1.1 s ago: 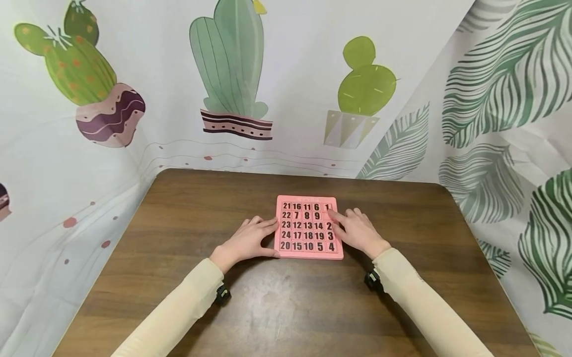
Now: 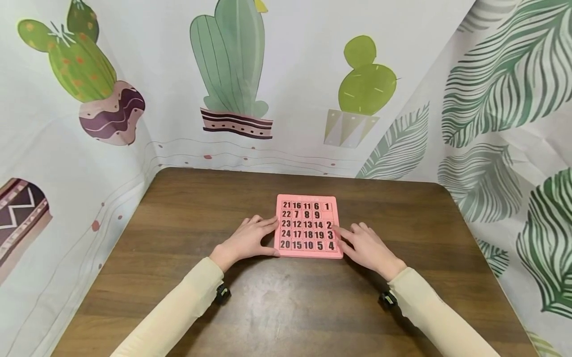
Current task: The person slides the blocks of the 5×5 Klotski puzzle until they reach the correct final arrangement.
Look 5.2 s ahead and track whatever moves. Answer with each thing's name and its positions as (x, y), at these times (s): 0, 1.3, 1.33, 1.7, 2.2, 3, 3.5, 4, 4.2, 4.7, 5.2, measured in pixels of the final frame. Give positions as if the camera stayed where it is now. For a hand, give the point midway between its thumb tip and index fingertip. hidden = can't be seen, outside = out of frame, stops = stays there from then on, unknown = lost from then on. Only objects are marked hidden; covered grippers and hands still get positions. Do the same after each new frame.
right hand: (336, 237) (335, 231) (335, 230) (335, 226) (338, 235) (338, 249) (337, 242) (336, 238) (336, 239) (340, 247) (341, 257)

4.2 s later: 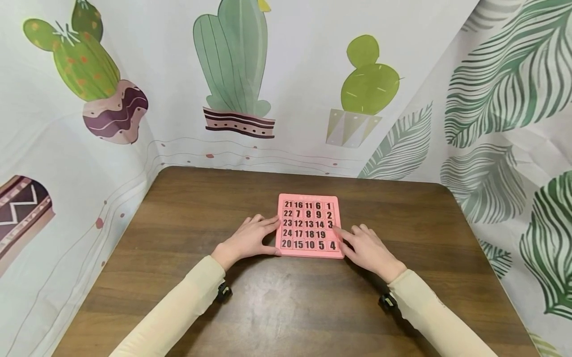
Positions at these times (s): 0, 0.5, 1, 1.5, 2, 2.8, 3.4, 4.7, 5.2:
pink number 4 tile: (333, 246) (333, 246) (332, 246) (332, 243) (332, 237) stops
pink number 5 tile: (321, 245) (321, 245) (321, 245) (321, 245) (321, 245) (321, 245) (324, 246) (333, 246) (333, 246)
right hand: (338, 238) (342, 247) (343, 257) (343, 257) (342, 251) (335, 250) (332, 255) (322, 255) (317, 257)

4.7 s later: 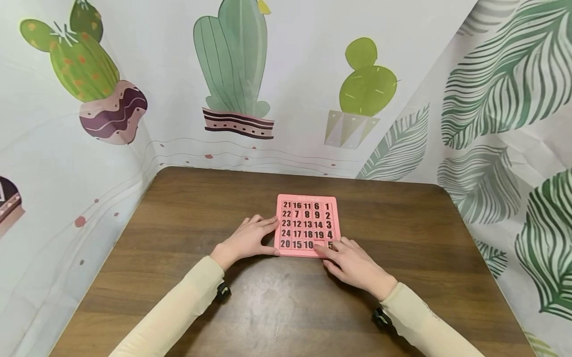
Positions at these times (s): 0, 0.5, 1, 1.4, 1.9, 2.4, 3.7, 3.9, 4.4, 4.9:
pink number 15 tile: (297, 245) (297, 245) (297, 245) (297, 245) (297, 245) (298, 244) (309, 245) stops
right hand: (320, 255) (315, 257) (323, 258) (328, 258) (317, 257) (303, 257) (312, 257) (305, 257) (290, 257) (297, 257)

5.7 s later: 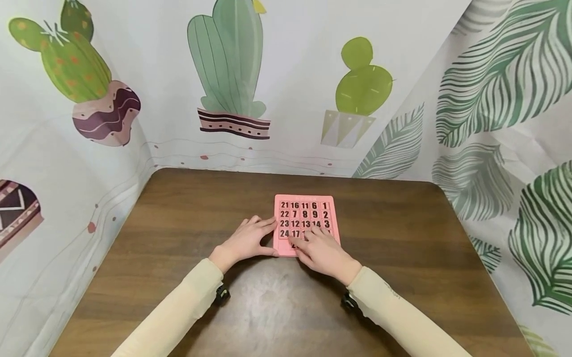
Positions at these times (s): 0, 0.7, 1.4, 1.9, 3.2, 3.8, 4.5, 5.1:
right hand: (293, 247) (290, 249) (291, 256) (293, 235) (291, 240) (292, 238) (290, 222) (290, 229)

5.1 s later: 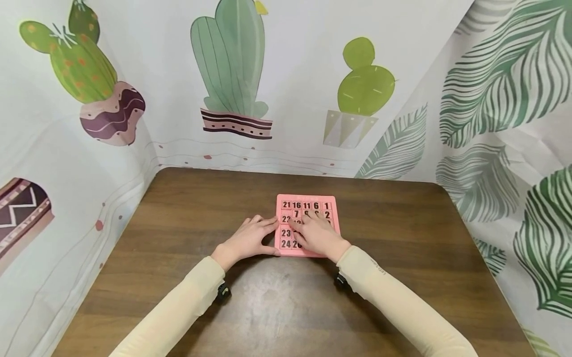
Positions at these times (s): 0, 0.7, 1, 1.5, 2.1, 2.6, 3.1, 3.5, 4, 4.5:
right hand: (292, 229) (291, 231) (291, 216) (289, 215) (290, 220) (291, 221) (300, 214) (297, 213) stops

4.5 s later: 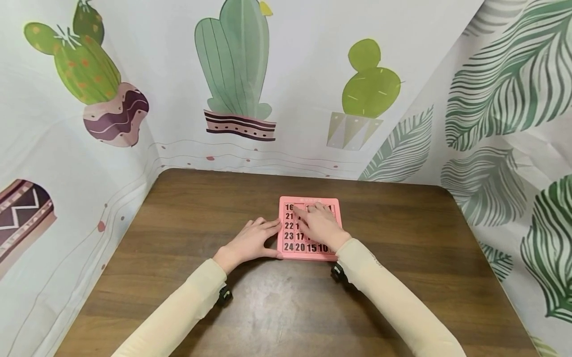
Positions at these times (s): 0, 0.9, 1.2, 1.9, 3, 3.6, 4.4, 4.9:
right hand: (297, 215) (312, 216) (308, 216) (308, 215) (324, 218) (317, 216) (337, 217) (332, 217)

